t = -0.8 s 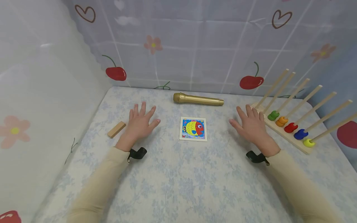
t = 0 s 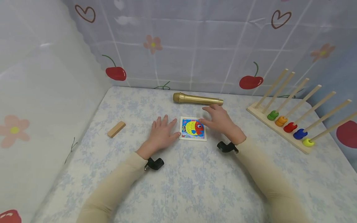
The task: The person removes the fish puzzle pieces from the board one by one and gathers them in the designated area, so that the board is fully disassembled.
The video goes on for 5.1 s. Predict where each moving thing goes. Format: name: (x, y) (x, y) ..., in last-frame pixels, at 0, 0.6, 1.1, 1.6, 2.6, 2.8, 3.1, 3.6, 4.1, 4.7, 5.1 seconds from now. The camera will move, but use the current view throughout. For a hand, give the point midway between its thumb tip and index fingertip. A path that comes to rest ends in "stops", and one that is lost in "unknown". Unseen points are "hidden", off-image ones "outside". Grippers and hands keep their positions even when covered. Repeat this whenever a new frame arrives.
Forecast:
blue corner puzzle piece: (186, 122) (186, 122) (186, 122) (186, 122) (186, 122) (186, 121) (186, 120) (187, 118) (212, 120) (215, 123) (214, 123)
right hand: (203, 115) (189, 122) (188, 123) (188, 123) (187, 122) (187, 123) (187, 122) (188, 117) (213, 120) (216, 122) (216, 123)

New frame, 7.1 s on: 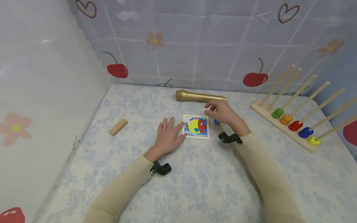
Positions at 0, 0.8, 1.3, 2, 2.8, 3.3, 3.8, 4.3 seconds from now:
right hand: (207, 111) (197, 118) (196, 122) (196, 122) (196, 122) (196, 121) stops

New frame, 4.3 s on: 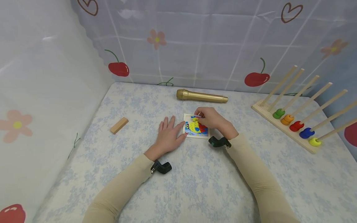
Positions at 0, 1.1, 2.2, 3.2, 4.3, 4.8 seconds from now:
blue and yellow fish-back puzzle piece: (197, 118) (230, 117) (227, 121) stops
right hand: (198, 118) (232, 117) (230, 121) (229, 121) (230, 119) (226, 115)

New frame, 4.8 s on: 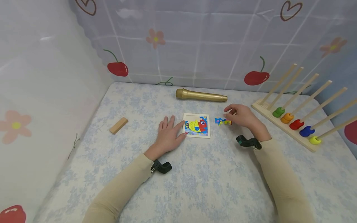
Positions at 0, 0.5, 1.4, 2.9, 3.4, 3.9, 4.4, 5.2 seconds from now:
blue and red fish-eye puzzle piece: (204, 121) (204, 121) (203, 120) (203, 118) (203, 118) (206, 115) (207, 114) (232, 113)
right hand: (226, 114) (207, 115) (203, 121) (202, 118) (203, 117) (206, 115) (208, 114) (231, 114)

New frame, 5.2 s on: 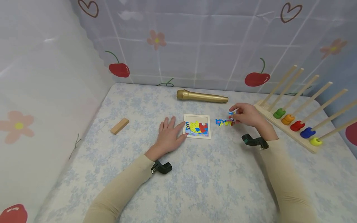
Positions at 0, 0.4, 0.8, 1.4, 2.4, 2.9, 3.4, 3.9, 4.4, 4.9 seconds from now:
blue and red fish-eye puzzle piece: (233, 114) (241, 120) (238, 122) stops
right hand: (232, 115) (241, 119) (240, 121) (239, 121) (239, 122) (239, 122) (240, 120) (239, 119) (217, 118) (195, 118)

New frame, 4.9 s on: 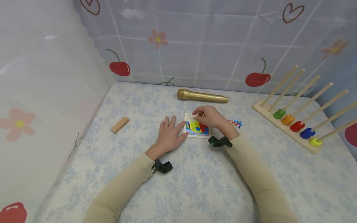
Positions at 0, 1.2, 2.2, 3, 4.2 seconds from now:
right hand: (195, 117) (190, 125) (190, 126) (191, 123) (193, 121)

